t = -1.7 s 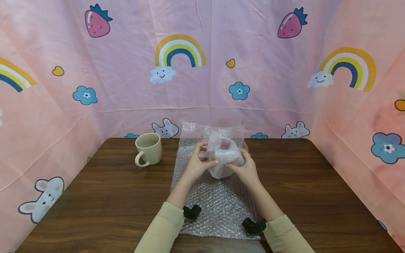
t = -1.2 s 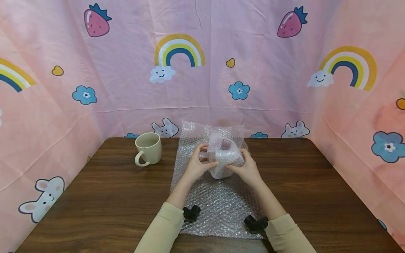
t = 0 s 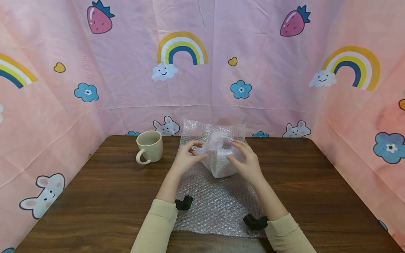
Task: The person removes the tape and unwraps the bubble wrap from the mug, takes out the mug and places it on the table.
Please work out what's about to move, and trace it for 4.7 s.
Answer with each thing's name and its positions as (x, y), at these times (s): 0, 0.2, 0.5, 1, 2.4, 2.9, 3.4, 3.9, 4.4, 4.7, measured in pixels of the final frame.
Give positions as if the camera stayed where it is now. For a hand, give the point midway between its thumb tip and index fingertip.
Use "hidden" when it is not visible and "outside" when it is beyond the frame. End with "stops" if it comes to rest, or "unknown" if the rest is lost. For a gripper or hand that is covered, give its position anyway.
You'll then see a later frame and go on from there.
left hand: (199, 149) (200, 148) (201, 147) (199, 147) (195, 145) (188, 143) (188, 147) (195, 146) (205, 145) (206, 146)
right hand: (222, 149) (218, 149) (216, 150) (215, 150) (214, 149) (215, 150) (217, 148) (217, 151) stops

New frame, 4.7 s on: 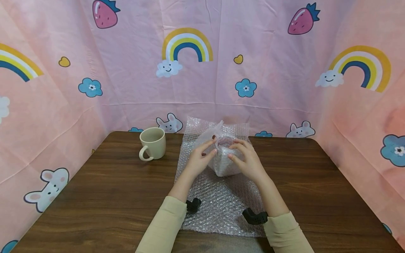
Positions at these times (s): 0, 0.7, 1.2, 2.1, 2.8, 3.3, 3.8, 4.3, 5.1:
bubble wrap sheet: (223, 155) (225, 154) (228, 154) stops
left hand: (210, 145) (214, 147) (216, 149) (222, 151) (233, 162) (228, 155) (211, 146) (203, 140) (207, 139)
right hand: (222, 152) (225, 150) (234, 144) (236, 139) (250, 143) (254, 155) (252, 158) (251, 161) (253, 150)

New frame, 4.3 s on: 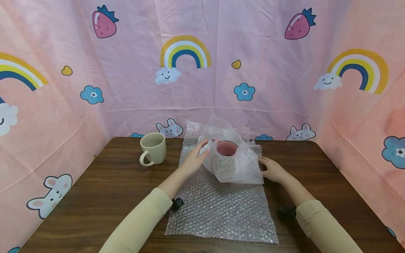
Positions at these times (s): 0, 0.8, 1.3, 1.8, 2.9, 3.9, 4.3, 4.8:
bubble wrap sheet: (230, 157) (230, 158) (230, 159) (230, 159) (229, 160) (226, 164) (226, 168) (225, 172)
left hand: (203, 144) (206, 144) (206, 144) (206, 144) (199, 152) (184, 165) (180, 170) (178, 174)
right hand: (251, 165) (253, 153) (250, 156) (249, 160) (254, 172) (257, 185) (258, 193) (258, 198)

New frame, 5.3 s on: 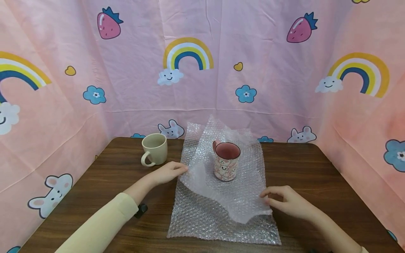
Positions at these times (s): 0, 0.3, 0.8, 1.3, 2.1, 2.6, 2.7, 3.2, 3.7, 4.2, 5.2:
left hand: (182, 169) (184, 173) (185, 179) (185, 189) (188, 193) (188, 192) (187, 192) (188, 192) (189, 192) (196, 178) (210, 157)
right hand: (256, 198) (251, 201) (250, 206) (249, 208) stops

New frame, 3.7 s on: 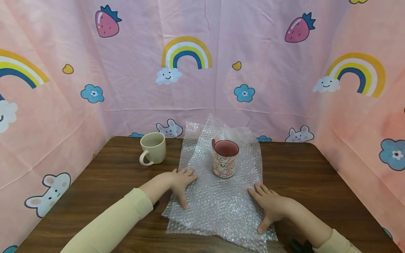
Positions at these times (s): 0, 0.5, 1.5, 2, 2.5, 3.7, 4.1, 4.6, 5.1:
pink patterned mug: (225, 159) (225, 159) (225, 159) (225, 159) (225, 159) (223, 158) (220, 156) (213, 155) (202, 154)
left hand: (188, 190) (194, 176) (209, 156) (214, 154) (217, 154) (216, 155) (213, 154) (206, 153) (195, 152)

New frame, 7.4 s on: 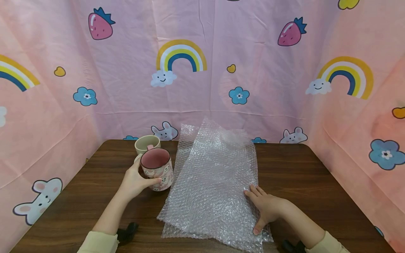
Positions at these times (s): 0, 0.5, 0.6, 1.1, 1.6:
pink patterned mug: (157, 169) (155, 171) (154, 172) (153, 176) (152, 177)
left hand: (150, 165) (145, 166) (144, 167) (143, 169) (142, 170)

